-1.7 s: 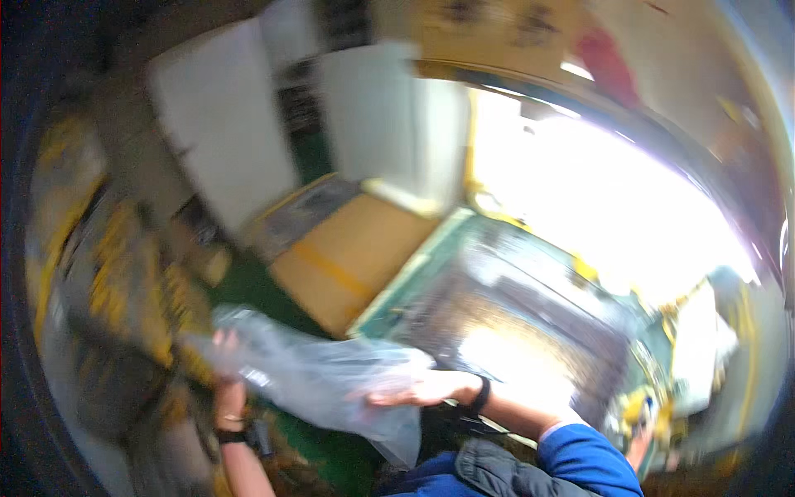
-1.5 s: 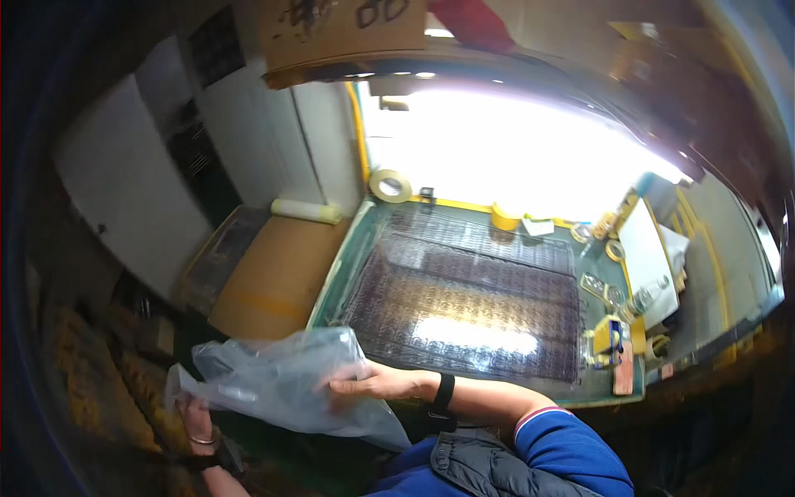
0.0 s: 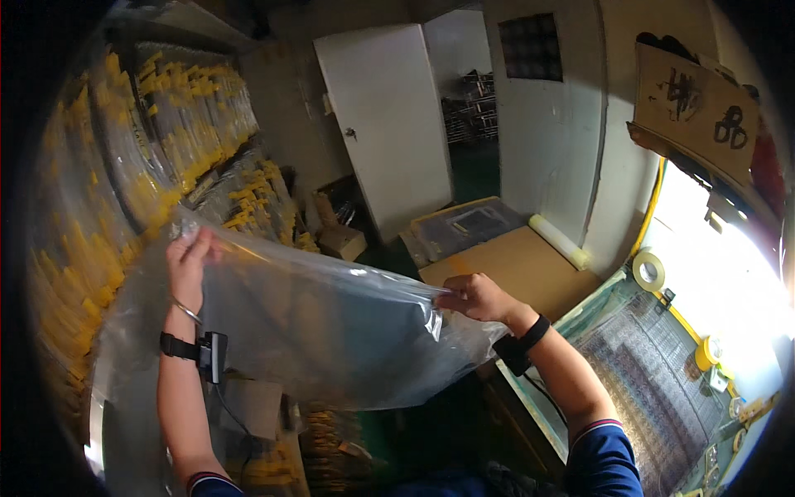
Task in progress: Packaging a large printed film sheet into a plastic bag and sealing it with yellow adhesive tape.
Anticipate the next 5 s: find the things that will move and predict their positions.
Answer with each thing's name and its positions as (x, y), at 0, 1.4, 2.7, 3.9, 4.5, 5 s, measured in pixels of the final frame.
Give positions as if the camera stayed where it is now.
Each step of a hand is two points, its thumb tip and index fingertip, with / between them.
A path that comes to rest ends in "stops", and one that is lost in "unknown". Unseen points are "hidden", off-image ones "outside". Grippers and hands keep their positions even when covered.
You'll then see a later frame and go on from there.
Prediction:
large clear plastic bag: (325, 326) (326, 299) (558, 244) (595, 415) (613, 410) (610, 411)
left hand: (207, 226)/(216, 232) (166, 199)/(169, 183) (326, 146)/(332, 139) (582, 254)/(576, 257) (601, 261)/(597, 261) (497, 335)/(481, 330)
right hand: (442, 306)/(447, 302) (516, 278)/(509, 281) unknown

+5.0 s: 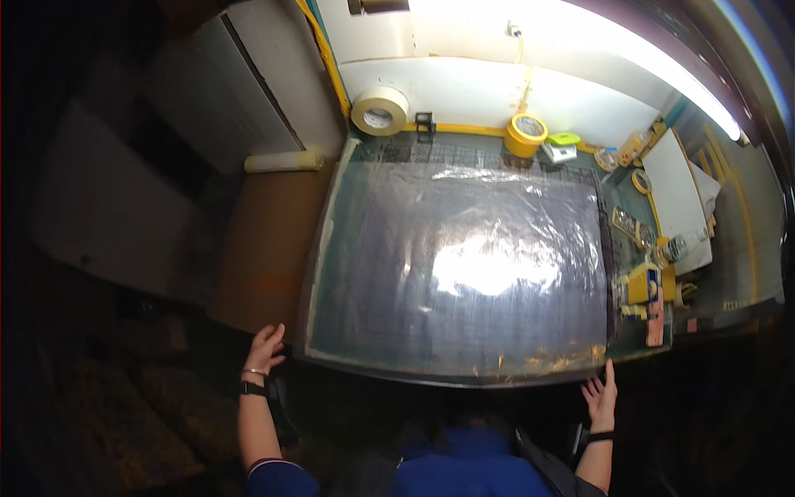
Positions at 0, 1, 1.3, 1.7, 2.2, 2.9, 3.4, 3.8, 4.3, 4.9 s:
large clear plastic bag: (462, 267) (478, 264) (482, 264) (497, 267) (503, 263) (499, 242) (528, 248) (519, 243) (526, 245) (529, 257)
left hand: (286, 322)/(277, 322) (282, 329)/(271, 326) (357, 343)/(338, 317) (516, 306)/(515, 270) (591, 266)/(587, 235) (489, 287)/(498, 258) (550, 350)/(552, 328) (537, 329)/(537, 326) (537, 330)/(537, 328) (523, 343)/(533, 322)
right hand: (610, 367)/(610, 369) (585, 372)/(581, 376) (588, 368)/(584, 372) (587, 368)/(580, 372) (574, 379)/(565, 380) (616, 347)/(613, 343) (588, 340)/(588, 320) (604, 340)/(603, 331) (607, 336)/(604, 327) (605, 313)/(601, 308)

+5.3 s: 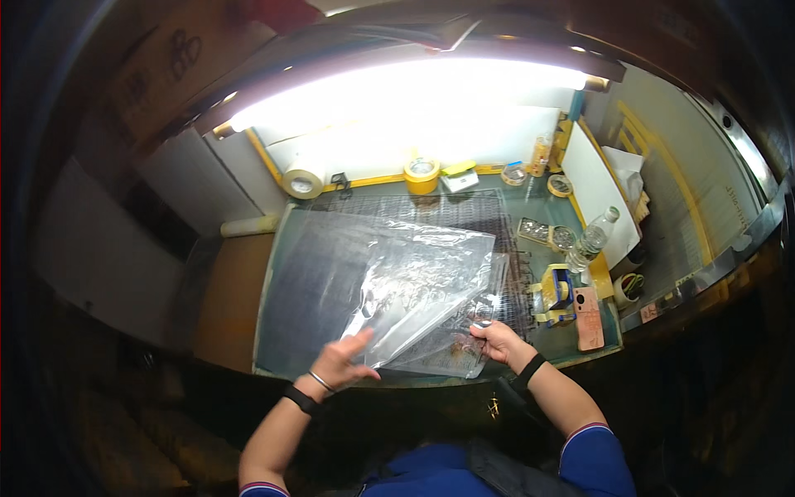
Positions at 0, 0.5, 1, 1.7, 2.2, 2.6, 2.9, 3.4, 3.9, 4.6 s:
large clear plastic bag: (370, 288) (290, 218) (303, 266) (262, 325) stops
large printed film sheet: (385, 304) (367, 322) (488, 447) (437, 377) (443, 376) (450, 363) (423, 374) (394, 371) (395, 350) (411, 320)
left hand: (371, 364)/(370, 335) (227, 204)/(246, 184) (367, 312)/(381, 312) (313, 410)/(338, 394) (280, 393)/(301, 374) (271, 391)/(293, 369) (290, 411)/(294, 376) (296, 433)/(283, 378) (278, 385)/(285, 362) (326, 371)/(322, 339)
right hand: (472, 326)/(468, 320) (459, 384)/(458, 358) outside outside/(594, 472) (560, 470)/(568, 436) (555, 462)/(562, 426) (567, 472)/(576, 436) (610, 470)/(613, 443) (553, 453)/(558, 421) (517, 398)/(516, 378)

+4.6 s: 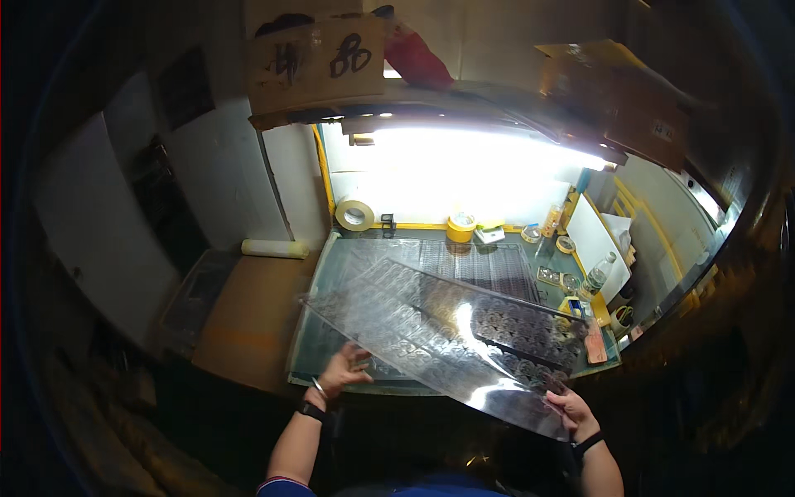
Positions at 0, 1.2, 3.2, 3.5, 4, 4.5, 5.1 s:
large clear plastic bag: (373, 304) (346, 321) (467, 382) (464, 386) (455, 386) (416, 364) (424, 363)
large printed film sheet: (453, 338) (509, 369) (485, 363) (484, 370) (478, 369) (431, 337) (434, 344)
left hand: (376, 377)/(371, 349) (332, 384)/(315, 390) outside (399, 424)/(383, 414) (389, 445)/(388, 449) (346, 422)/(345, 427) (391, 453)/(394, 453)
right hand: (549, 394)/(545, 380) (615, 424)/(610, 409) (542, 436)/(541, 430) (527, 435)/(522, 433) (524, 431)/(515, 429) (486, 387)/(482, 383) (458, 419)/(447, 425)

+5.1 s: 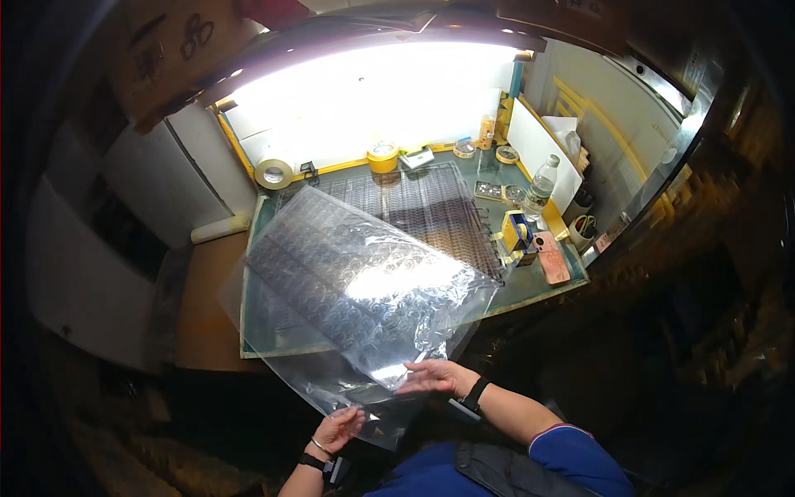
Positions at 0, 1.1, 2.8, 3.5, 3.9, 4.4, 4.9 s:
large clear plastic bag: (358, 311) (359, 311) (216, 134) (261, 159) (245, 167) (428, 130) (423, 151)
large printed film sheet: (366, 288) (358, 285) (179, 200) (214, 246) (235, 248) (454, 227) (447, 232)
left hand: (351, 411)/(355, 410) (363, 415)/(369, 413) (180, 226)/(182, 221) (186, 247)/(187, 245) (204, 265)/(204, 261) (315, 321)/(317, 291) (328, 340)/(335, 341)
right hand: (407, 365)/(400, 373) (438, 413)/(450, 413) unknown

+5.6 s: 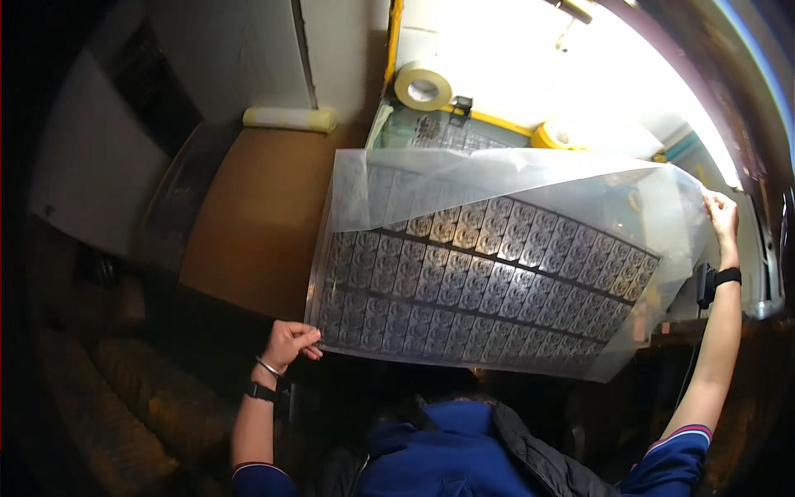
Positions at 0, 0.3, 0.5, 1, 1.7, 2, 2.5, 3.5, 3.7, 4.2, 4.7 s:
large clear plastic bag: (497, 261) (481, 271) (463, 275) (455, 253) (451, 259) (447, 257) (454, 254) (443, 291) stops
large printed film sheet: (484, 280) (471, 288) (449, 286) stops
left hand: (320, 331)/(322, 337) (316, 332)/(316, 338) (309, 333)/(308, 340) (277, 314)/(269, 316) (437, 152)/(441, 135) (433, 153)/(435, 140) (427, 130)/(430, 128) (470, 234)/(470, 198) unknown
right hand: (707, 196)/(706, 198) (668, 190)/(672, 200) (632, 194)/(633, 197) (613, 206)/(621, 201) (516, 190)/(523, 180) (515, 191)/(524, 180) (559, 209)/(561, 205) (541, 283)/(543, 276) (542, 284)/(543, 276) (473, 243)/(487, 211) (538, 254)/(553, 244)

